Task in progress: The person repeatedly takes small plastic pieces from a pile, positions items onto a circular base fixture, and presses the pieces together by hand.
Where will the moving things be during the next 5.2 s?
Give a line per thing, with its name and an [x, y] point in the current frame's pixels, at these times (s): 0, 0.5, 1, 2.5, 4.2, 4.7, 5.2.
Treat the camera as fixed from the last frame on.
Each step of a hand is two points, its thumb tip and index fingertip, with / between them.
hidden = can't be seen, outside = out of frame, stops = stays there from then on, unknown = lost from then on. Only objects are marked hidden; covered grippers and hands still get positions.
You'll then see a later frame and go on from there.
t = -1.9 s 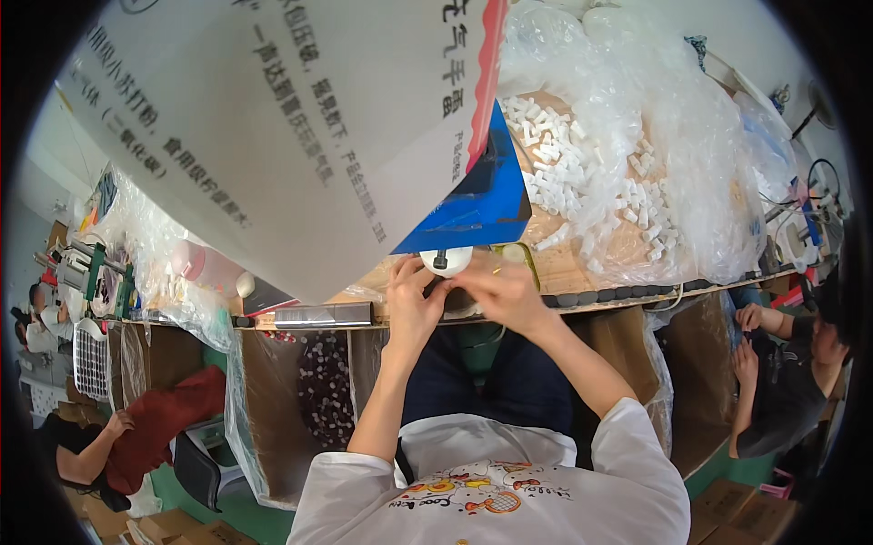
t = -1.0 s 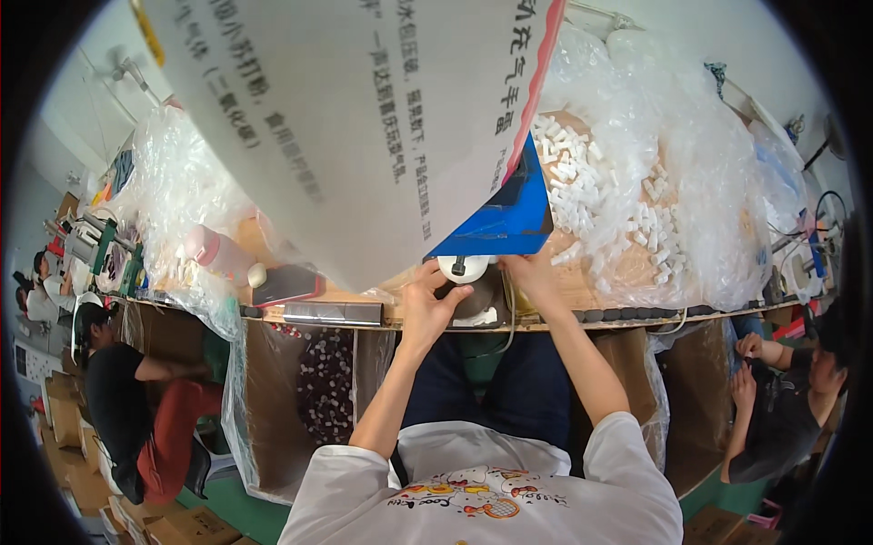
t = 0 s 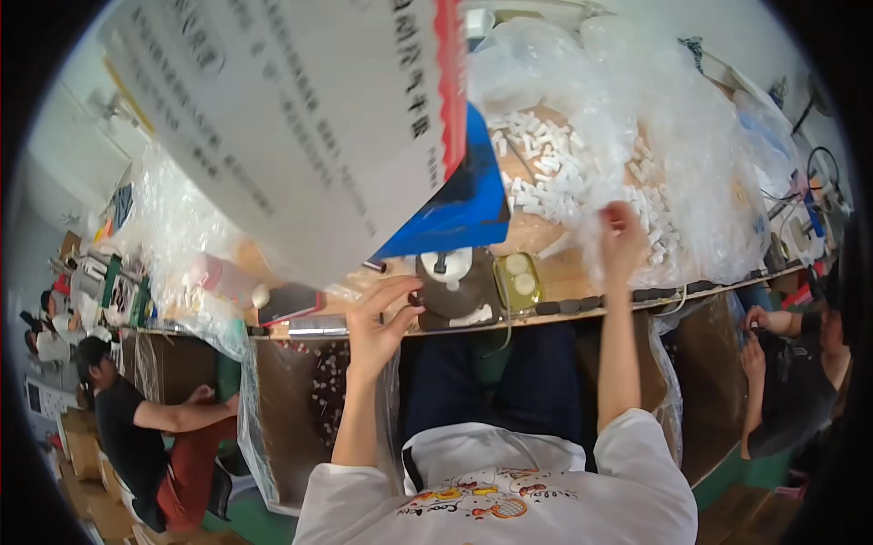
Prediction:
left hand: [418, 308]/[415, 282] [449, 289]/[445, 271] [449, 285]/[445, 272] [422, 275]/[412, 257] [387, 273]/[378, 255] [379, 287]/[375, 269] [393, 308]/[381, 291]
right hand: [592, 220]/[592, 215] [620, 234]/[618, 224] [514, 266]/[503, 252] [627, 376]/[628, 361] [543, 215]/[537, 204] [452, 283]/[450, 270] [452, 288]/[447, 276]

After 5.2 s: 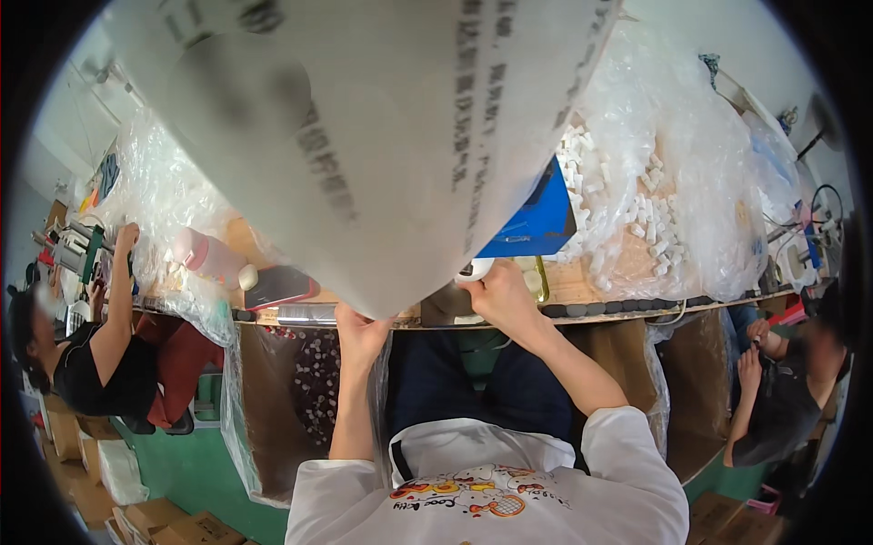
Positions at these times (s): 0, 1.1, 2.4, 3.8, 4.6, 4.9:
left hand: [400, 300]/[388, 281] [473, 285]/[462, 269] [457, 292]/[450, 267] [328, 334]/[318, 319] [449, 287]/[441, 262] [438, 271]/[432, 250]
right hand: [464, 284]/[460, 270] [594, 264]/[597, 253] [497, 269]/[486, 245] [455, 283]/[461, 270] [636, 237]/[635, 230] [547, 265]/[546, 256]

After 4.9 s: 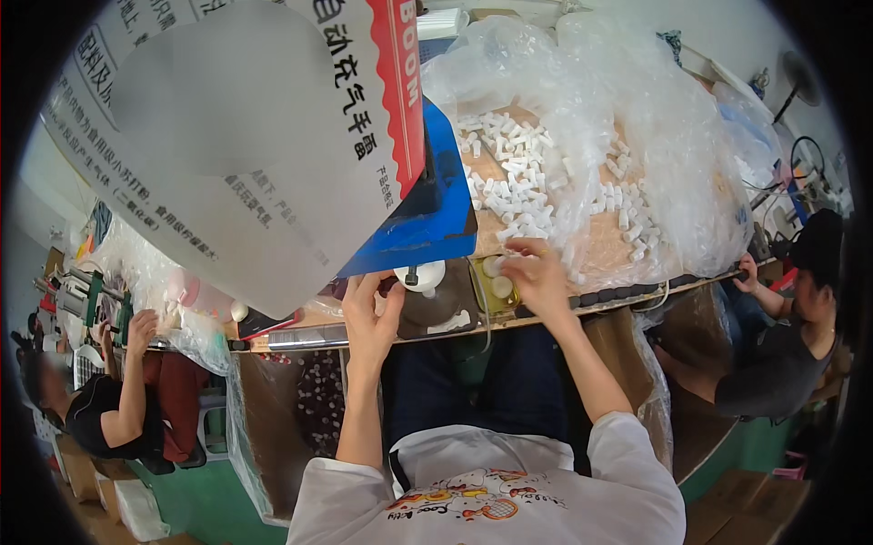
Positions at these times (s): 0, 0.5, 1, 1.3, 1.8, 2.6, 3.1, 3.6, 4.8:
dark purple plastic tube: [387, 286] [418, 305] [415, 301] hidden hidden hidden hidden hidden hidden
small white plastic piece: [499, 264] [471, 274] hidden hidden hidden hidden hidden hidden hidden
small white plastic piece: hidden hidden hidden hidden [467, 269] [427, 289] hidden hidden hidden
left hand: [405, 286]/[397, 267] [438, 298]/[427, 284] [438, 296]/[426, 284] [436, 300]/[426, 279] [424, 292]/[415, 273] [346, 293]/[336, 287] [433, 298]/[423, 279] [437, 290]/[425, 276] [433, 299]/[422, 275]
right hand: [516, 268]/[514, 259] [479, 275]/[478, 264] [450, 279]/[439, 266] [511, 229]/[497, 216] [471, 263]/[468, 250] [467, 268]/[461, 256] [598, 225]/[600, 216] [585, 224]/[588, 211] [533, 255]/[524, 247]

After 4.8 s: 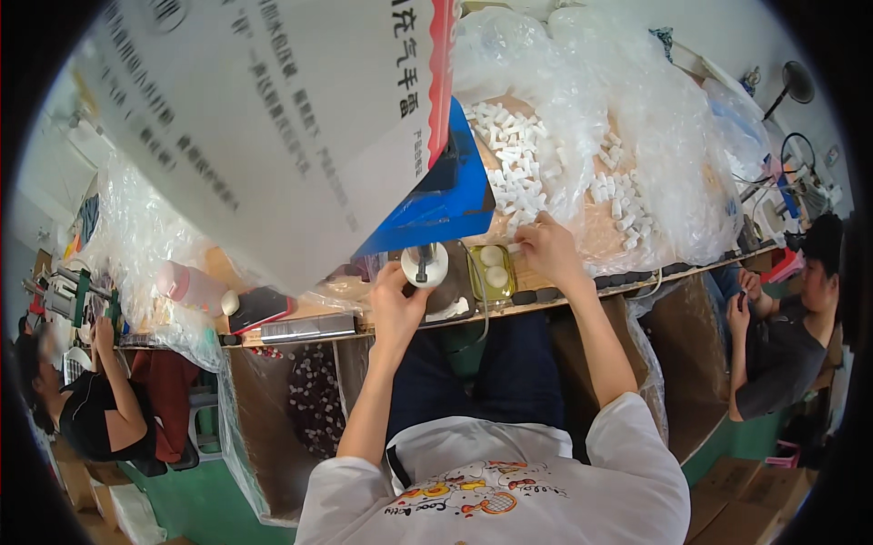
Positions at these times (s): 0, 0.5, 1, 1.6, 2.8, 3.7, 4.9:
left hand: [434, 285]/[423, 261] [443, 282]/[436, 264] [317, 360]/[301, 342] [392, 279]/[381, 259] [433, 287]/[432, 269] [434, 288]/[421, 264] [373, 260]/[360, 253]
right hand: [533, 243]/[523, 234] [503, 247]/[501, 231] [436, 281]/[435, 266] [597, 276]/[602, 264] [445, 283]/[435, 274] [546, 223]/[542, 209] [554, 214]/[558, 209]

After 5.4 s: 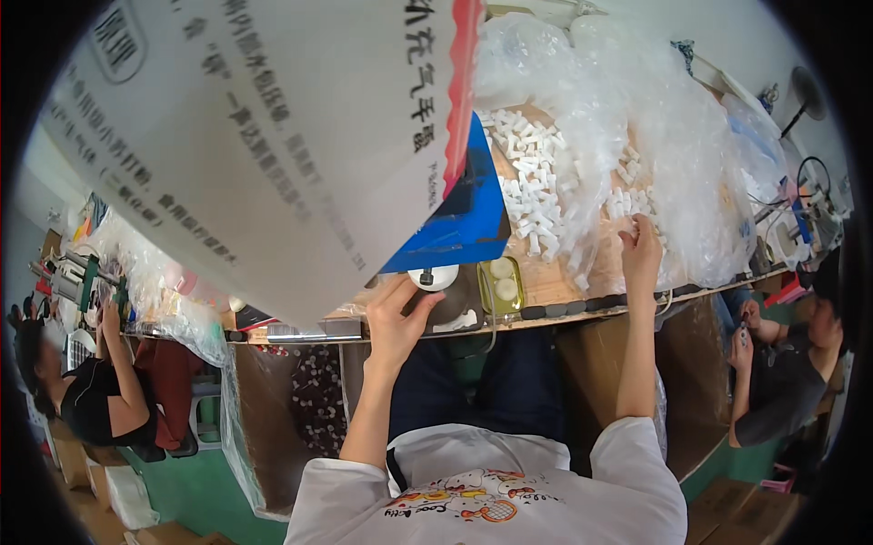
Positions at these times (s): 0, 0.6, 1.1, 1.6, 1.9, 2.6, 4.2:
left hand: [437, 295]/[429, 276] [451, 292]/[432, 280] [442, 290]/[431, 284] [446, 297]/[432, 285] [441, 286]/[433, 273] [366, 269]/[362, 263] [444, 297]/[425, 288]
right hand: [623, 235]/[628, 224] [524, 274]/[527, 262] [448, 288]/[436, 276] [537, 242]/[540, 236] [523, 245]/[522, 233] [434, 287]/[436, 277] [473, 273]/[465, 265]

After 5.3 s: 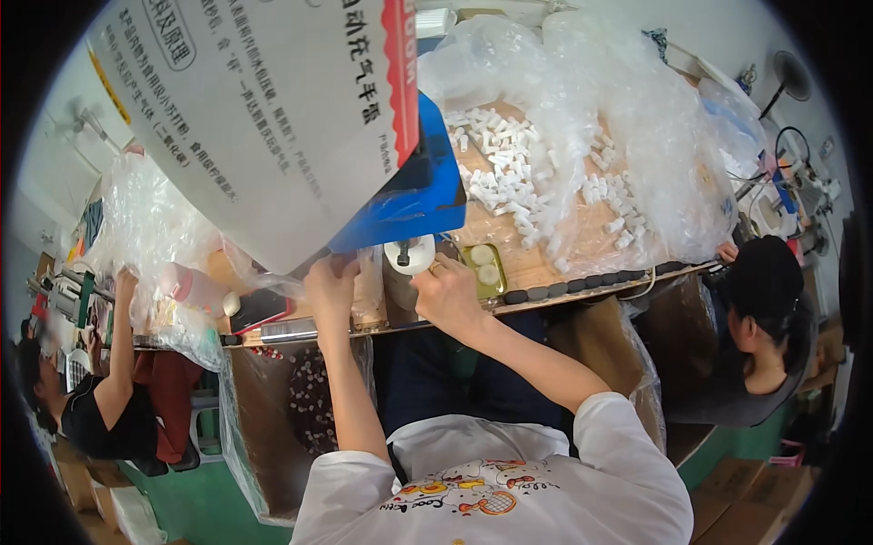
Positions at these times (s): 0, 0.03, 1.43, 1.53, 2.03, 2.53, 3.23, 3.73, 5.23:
dark purple plastic tube: hidden hidden hidden hidden hidden hidden [390, 270] [408, 294] hidden
left hand: [356, 267]/[342, 254] [358, 266]/[344, 251] [419, 281]/[406, 283] [423, 281]/[409, 280] [429, 293]/[410, 269] [330, 337]/[313, 319] [397, 278]/[387, 264] [426, 286]/[415, 275] [308, 295]/[301, 280]
right hand: [418, 284]/[421, 275] [418, 283]/[421, 273] [441, 277]/[430, 262] [474, 246]/[468, 226] [503, 211]/[500, 203] [428, 272]/[424, 261] [620, 217]/[625, 211] [495, 271]/[487, 261] [430, 274]/[423, 264]

